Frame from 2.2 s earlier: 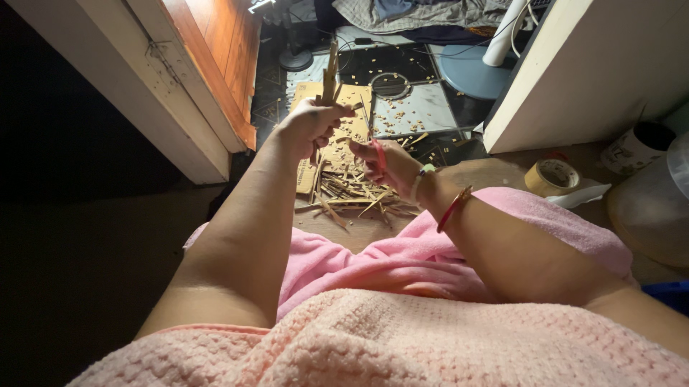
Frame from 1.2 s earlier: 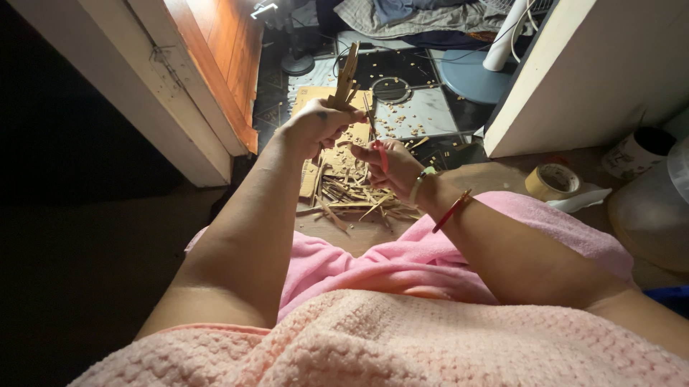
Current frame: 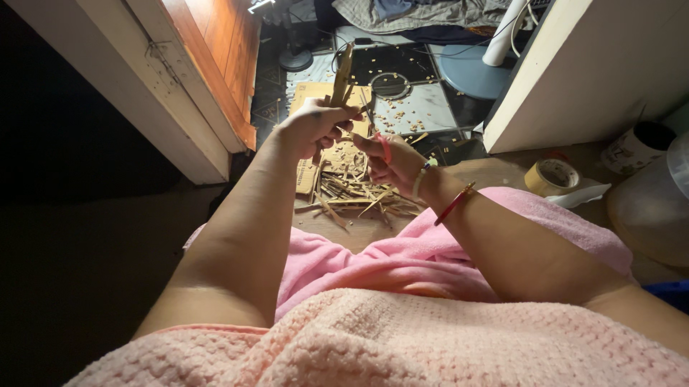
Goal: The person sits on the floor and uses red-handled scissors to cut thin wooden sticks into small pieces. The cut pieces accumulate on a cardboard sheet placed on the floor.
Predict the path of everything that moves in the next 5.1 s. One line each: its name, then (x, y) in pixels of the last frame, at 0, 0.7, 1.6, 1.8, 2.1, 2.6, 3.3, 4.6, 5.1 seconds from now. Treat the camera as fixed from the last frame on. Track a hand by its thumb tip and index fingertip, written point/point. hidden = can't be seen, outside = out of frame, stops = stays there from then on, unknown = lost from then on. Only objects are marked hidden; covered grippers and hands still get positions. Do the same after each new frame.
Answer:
red-handled scissors: (378, 134) (374, 137) (373, 144) (369, 147) (360, 137) (362, 136) (373, 129) (371, 142) (372, 139)
left hand: (356, 113)/(357, 121) (355, 117)/(354, 120) (356, 125)/(352, 129) (350, 118)/(338, 127) (349, 120)/(344, 124) (349, 117)/(346, 121) (356, 118)/(354, 123) stops
right hand: (359, 136)/(383, 153) (351, 145)/(381, 158) (351, 154)/(375, 163) (345, 156)/(368, 162) (346, 146)/(352, 158) (350, 145)/(354, 148) (360, 137)/(366, 148) (355, 161)/(371, 161) (351, 152)/(375, 155)

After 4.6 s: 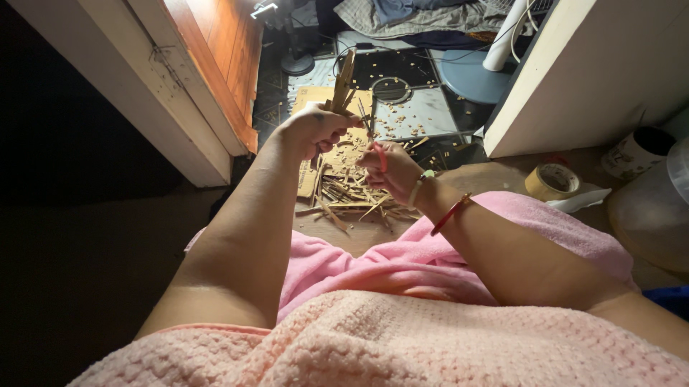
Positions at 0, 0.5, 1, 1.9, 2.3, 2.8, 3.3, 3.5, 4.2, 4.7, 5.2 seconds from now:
right hand: (356, 161)/(372, 161) (352, 152)/(376, 155) (353, 156)/(372, 156) (356, 143)/(377, 152) (351, 146)/(372, 156) (356, 141)/(380, 153) (356, 140)/(375, 151) (350, 145)/(374, 156) stops

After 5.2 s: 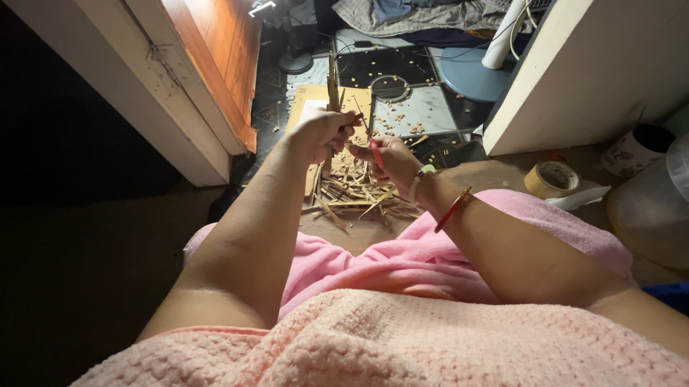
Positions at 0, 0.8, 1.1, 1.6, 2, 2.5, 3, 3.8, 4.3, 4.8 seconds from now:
red-handled scissors: (370, 140) (374, 134) (372, 137) (372, 140) (375, 134) (377, 134) (375, 132) (372, 132) (377, 128) (377, 126)
left hand: (355, 114)/(356, 126) (359, 111)/(357, 118) (360, 110)/(358, 119) (356, 117)/(353, 125) (355, 110)/(356, 120) (360, 108)/(359, 113) (360, 118)/(362, 124) (359, 109)/(359, 115) (361, 108)/(358, 111) (359, 104)/(359, 108)
right hand: (352, 147)/(370, 154) (355, 139)/(372, 149) (351, 143)/(367, 153) (350, 146)/(367, 158) (355, 135)/(372, 149) (356, 136)/(376, 148) (358, 132)/(374, 150) (353, 135)/(371, 148) (357, 131)/(374, 145) (358, 125)/(376, 141)

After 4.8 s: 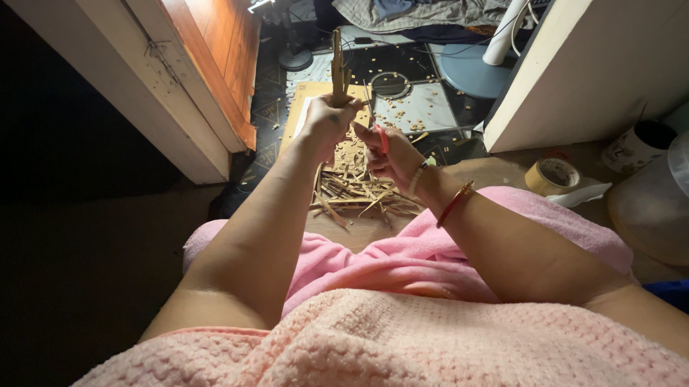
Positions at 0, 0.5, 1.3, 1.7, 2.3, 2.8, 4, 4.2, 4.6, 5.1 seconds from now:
red-handled scissors: (377, 126) (376, 127) (379, 125) (379, 123) (376, 126) (376, 113) (403, 85) (405, 83) (388, 105) (378, 113)
bundle of thin wooden sticks: (339, 92) (342, 92) (347, 93) (346, 91) (327, 88) (335, 93) (343, 107) (339, 108) (317, 97) (321, 93)
left hand: (359, 103)/(359, 108) (362, 102)/(360, 106) (367, 101)/(365, 110) (365, 102)/(362, 109) (349, 99)/(337, 97) (346, 92)/(352, 103) (355, 112)/(357, 122) (363, 109)/(354, 121) (343, 99)/(332, 108) (350, 96)/(341, 104)
right hand: (358, 125)/(376, 141) (358, 130)/(378, 143) (358, 133)/(376, 142) (362, 127)/(379, 141) (363, 130)/(374, 133) (371, 118)/(364, 130) (384, 102)/(394, 83) (383, 98)/(397, 80) (371, 113)/(378, 108) (367, 117)/(373, 127)

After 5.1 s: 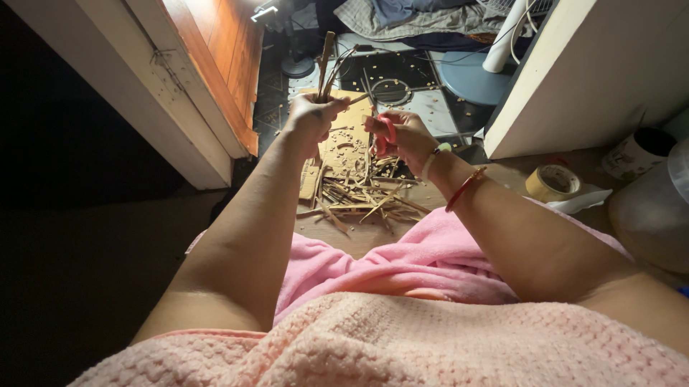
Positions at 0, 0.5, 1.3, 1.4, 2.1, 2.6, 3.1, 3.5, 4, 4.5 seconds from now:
red-handled scissors: (378, 116) (380, 126) (376, 128) (375, 129) (379, 130) (378, 131) (375, 134) stops
left hand: (350, 100)/(341, 108) (347, 98)/(339, 107) (346, 98)/(339, 108) (350, 95)/(343, 107) (347, 101)/(343, 113) (350, 112)/(344, 120) (348, 117)/(336, 126) (347, 115)/(338, 125) (349, 111)/(347, 123) (346, 109)/(336, 115)
right hand: (366, 120)/(373, 130) (363, 135)/(374, 140) (362, 135)/(373, 146) (359, 134)/(373, 147) (363, 134)/(376, 145) (363, 138)/(377, 148) (363, 141)/(373, 151) (362, 146)/(376, 154) stops

